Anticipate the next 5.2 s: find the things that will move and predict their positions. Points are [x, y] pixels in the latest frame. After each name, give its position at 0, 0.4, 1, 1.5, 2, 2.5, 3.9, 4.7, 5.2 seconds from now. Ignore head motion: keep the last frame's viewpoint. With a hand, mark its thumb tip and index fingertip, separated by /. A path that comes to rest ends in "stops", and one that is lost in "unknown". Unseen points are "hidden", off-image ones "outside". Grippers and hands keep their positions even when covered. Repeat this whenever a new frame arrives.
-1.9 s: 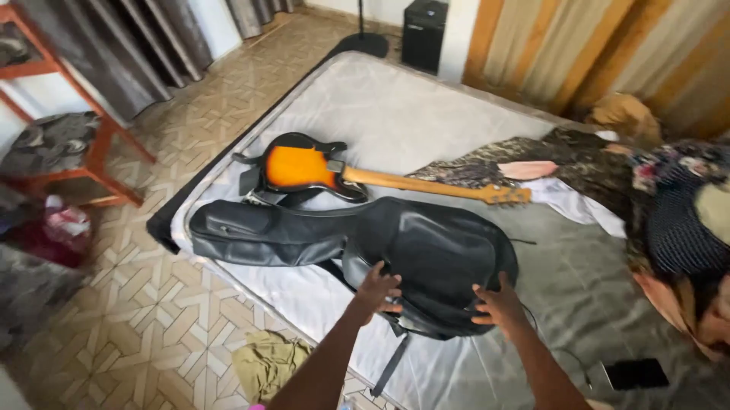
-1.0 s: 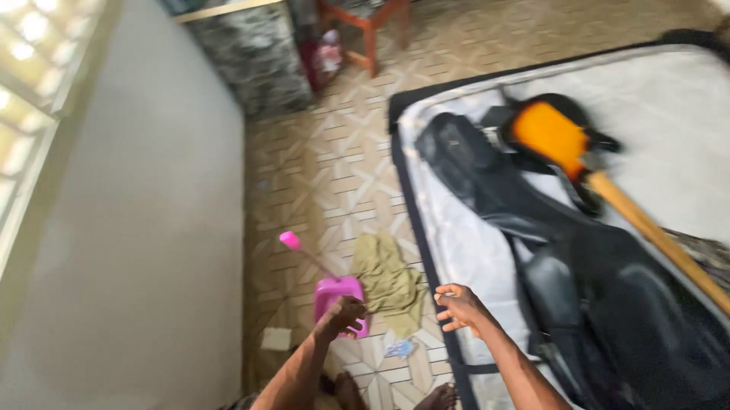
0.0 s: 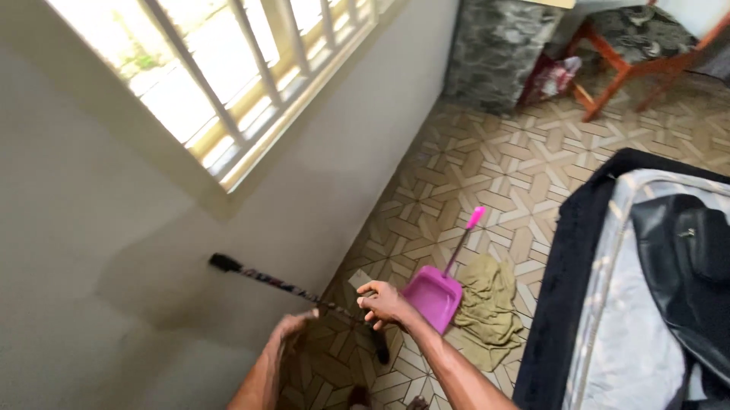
broom with blue floral handle: [299, 292] [278, 276] [417, 312] outside outside [558, 397] [540, 401] [392, 389] [369, 339]
left hand: [317, 316]/[310, 321] [282, 268]/[283, 270] [432, 307]/[429, 313] outside outside [533, 392]/[529, 386] [495, 386]/[501, 368] [395, 383]/[393, 377] [393, 322]/[393, 320]
right hand: [359, 302]/[359, 292] [331, 292]/[333, 283] [423, 307]/[439, 301] outside [530, 407]/outside [542, 375]/[546, 379] [509, 382]/[504, 379] [394, 373]/[393, 373] [384, 334]/[383, 327]

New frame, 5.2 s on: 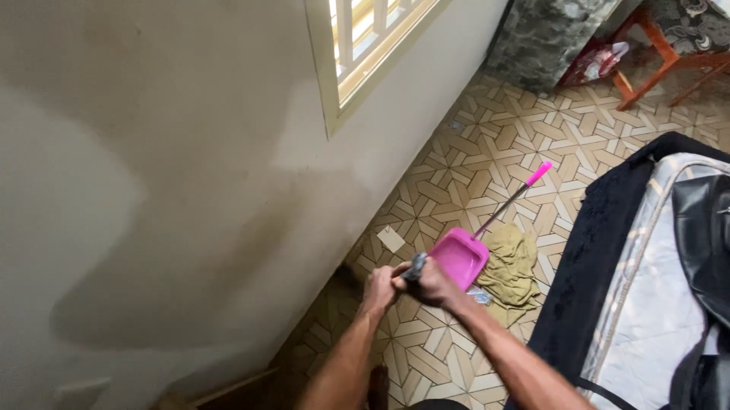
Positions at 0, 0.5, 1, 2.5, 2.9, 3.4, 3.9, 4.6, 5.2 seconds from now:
broom with blue floral handle: [396, 281] [410, 286] [444, 248] [454, 186] [415, 173] [419, 170] [418, 159] [429, 183] [440, 231]
left hand: [403, 273]/[401, 271] [411, 285]/[403, 285] [437, 260]/[433, 258] [445, 202]/[441, 194] [407, 183]/[405, 185] [413, 182]/[405, 183] [416, 170]/[412, 169] [420, 201]/[418, 197] [428, 245]/[418, 244]
right hand: [399, 281]/[398, 275] [415, 282]/[411, 280] [456, 236]/[453, 240] [465, 171]/[463, 168] [421, 159]/[421, 157] [430, 153]/[433, 158] [431, 143]/[432, 140] [443, 163]/[445, 163] [452, 220]/[453, 220]

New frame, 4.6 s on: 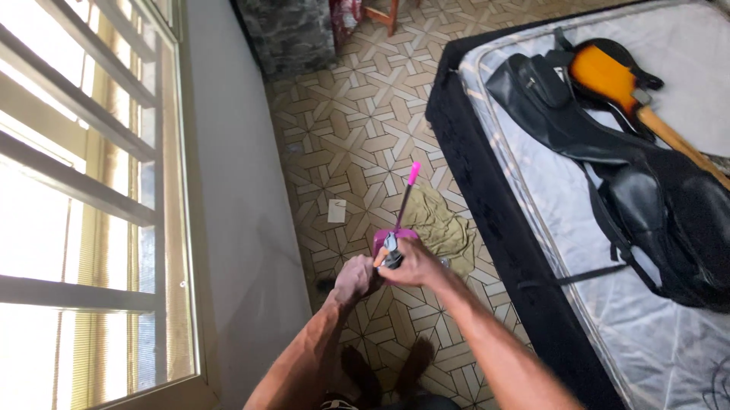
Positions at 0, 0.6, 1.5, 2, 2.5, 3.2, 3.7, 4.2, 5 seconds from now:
broom with blue floral handle: [374, 269] [418, 309] [472, 346] [487, 376] [442, 275] [466, 205] [476, 185] [464, 179] [507, 205]
pink long-handled dustpan: [395, 241] [395, 241] [395, 241] [395, 241] [395, 241] [395, 241] [421, 240] [399, 277] [357, 315]
left hand: [375, 273]/[371, 271] [414, 317]/[405, 321] [477, 346]/[474, 346] [485, 373]/[479, 362] [441, 276]/[437, 276] [417, 196]/[410, 169] [400, 199]/[399, 202] [344, 241]/[346, 249] [489, 212]/[481, 203]
right hand: [380, 266]/[379, 261] [427, 311]/[426, 307] [498, 357]/[493, 354] [494, 359]/[493, 358] [469, 278]/[458, 280] [470, 191]/[464, 188] [480, 165]/[472, 167] [463, 158]/[457, 161] [495, 180]/[499, 183]

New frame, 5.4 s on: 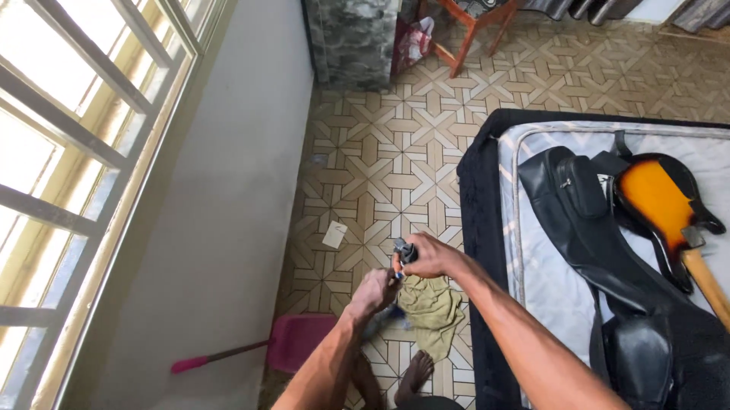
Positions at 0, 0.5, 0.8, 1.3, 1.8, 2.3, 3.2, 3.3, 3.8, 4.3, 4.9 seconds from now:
broom with blue floral handle: [397, 277] [372, 249] [423, 227] [522, 210] [568, 182] [502, 239] stops
yellow-green cloth: [432, 312] [432, 312] [432, 312] [432, 312] [432, 312] [432, 312] [432, 312] [432, 312] [419, 289] [420, 294] [427, 294]
left hand: [398, 286]/[396, 281] [372, 257]/[372, 255] [414, 230]/[408, 229] [509, 222]/[515, 201] [519, 236]/[520, 222] [528, 239]/[522, 221] [436, 270]/[433, 263] [428, 270]/[425, 264] [416, 273]/[418, 261] [419, 275]/[418, 275] [420, 264]/[420, 266]
right hand: [402, 272]/[395, 268] [374, 247]/[375, 233] [425, 209]/[432, 205] [516, 207]/[518, 208] [561, 187]/[564, 187] [546, 211]/[562, 208] [445, 281]/[446, 280] [437, 282]/[438, 280] [425, 293]/[442, 276] [431, 302]/[436, 301] [437, 302]/[448, 305]

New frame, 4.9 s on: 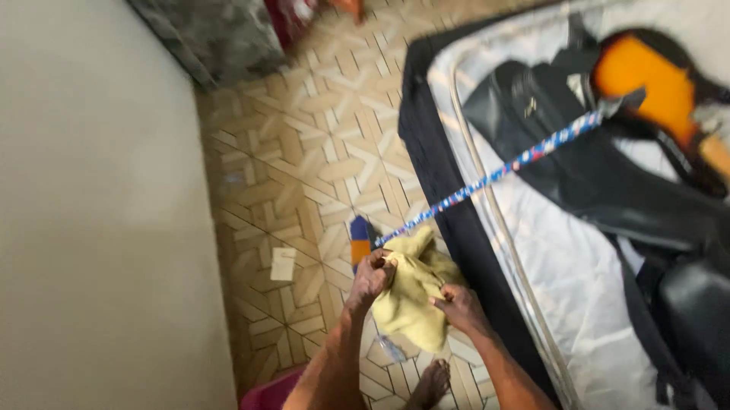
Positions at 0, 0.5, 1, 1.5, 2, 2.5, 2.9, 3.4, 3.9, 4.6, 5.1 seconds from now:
yellow-green cloth: [413, 294] [340, 318] [296, 295] [315, 260] [339, 245] [328, 258] [350, 266] [352, 286] [413, 296] [434, 294] [410, 296]
left hand: [394, 258]/[396, 260] [355, 229]/[362, 234] [301, 276]/[299, 239] [287, 211]/[297, 200] [348, 193]/[329, 183] [316, 220]/[313, 201] [318, 209]/[313, 202] [332, 274]/[316, 241] [348, 287]/[334, 253] [331, 226]/[325, 221] [320, 218]/[314, 213]
right hand: [429, 300]/[445, 299] [387, 291]/[404, 242] [324, 242]/[336, 231] [367, 203]/[369, 173] [374, 177]/[373, 160] [349, 186]/[342, 165] [376, 212]/[387, 193] [399, 237]/[408, 218] [492, 276]/[500, 252] [525, 286]/[542, 270] [499, 315]/[506, 311]

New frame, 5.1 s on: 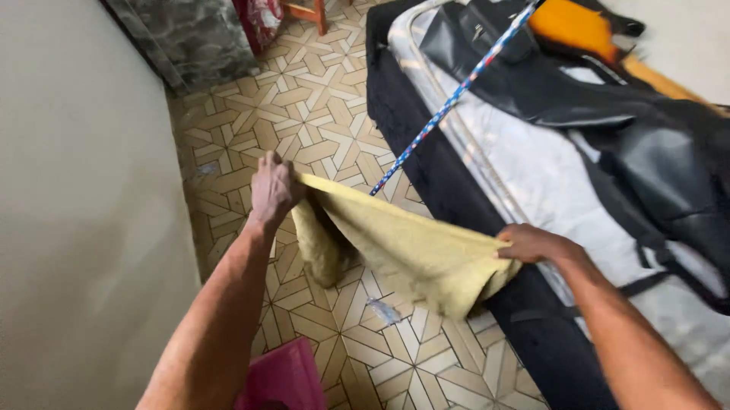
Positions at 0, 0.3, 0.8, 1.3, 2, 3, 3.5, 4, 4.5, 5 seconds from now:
yellow-green cloth: [405, 248] [409, 246] [397, 280] [389, 304] [384, 318] [378, 330] [377, 342] [364, 343] [352, 352] [360, 334]
left hand: [299, 177]/[293, 173] [290, 176]/[279, 168] [321, 266]/[316, 257] [347, 290]/[352, 275] [340, 303]/[332, 296] [395, 344]/[392, 342] [392, 303]/[399, 309] [402, 357]/[397, 336] [354, 329]/[355, 325] [338, 317]/[333, 300]
right hand: [500, 258]/[507, 255] [500, 218]/[509, 224] [448, 284]/[454, 280] [418, 292]/[420, 286] [411, 319]/[411, 311] [432, 313]/[462, 313] [420, 344]/[418, 333] [412, 327]/[406, 315] [441, 307]/[446, 303] [394, 301]/[394, 301]

